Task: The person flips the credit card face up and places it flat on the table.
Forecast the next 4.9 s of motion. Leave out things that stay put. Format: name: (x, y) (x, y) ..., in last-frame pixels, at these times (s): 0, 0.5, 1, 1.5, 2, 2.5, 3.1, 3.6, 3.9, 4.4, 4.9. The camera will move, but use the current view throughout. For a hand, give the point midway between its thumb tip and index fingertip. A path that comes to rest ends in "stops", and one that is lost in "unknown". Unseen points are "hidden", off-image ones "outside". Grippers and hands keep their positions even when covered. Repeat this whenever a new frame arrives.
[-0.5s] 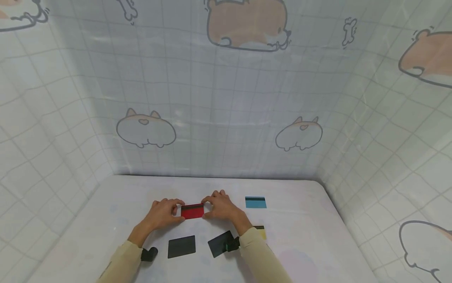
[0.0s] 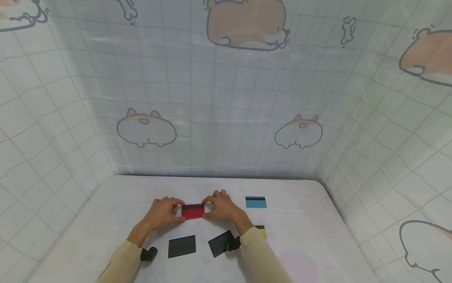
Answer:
red credit card: (193, 211) (195, 211) (196, 210) (198, 207) (199, 204) (200, 203) (199, 203) (200, 202) (201, 202) (203, 201) (207, 197)
left hand: (177, 215) (179, 214) (179, 215) (181, 212) (182, 212) (183, 212) (184, 212) (186, 212) (187, 211) (188, 210) (188, 207)
right hand: (196, 212) (196, 214) (197, 211) (199, 210) (198, 205) (197, 203) (197, 202) (197, 202) (196, 202) (198, 200) (199, 199)

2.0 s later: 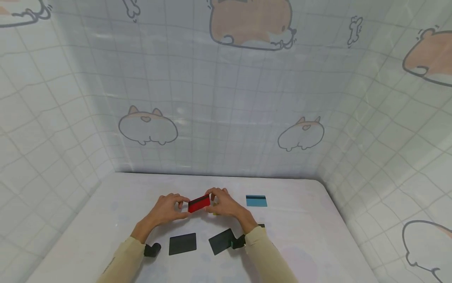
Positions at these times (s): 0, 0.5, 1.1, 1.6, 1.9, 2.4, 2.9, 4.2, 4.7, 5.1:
red credit card: (199, 204) (200, 202) (199, 202) (201, 202) (201, 202) (203, 201) (207, 196) (206, 197) (205, 199) (203, 202)

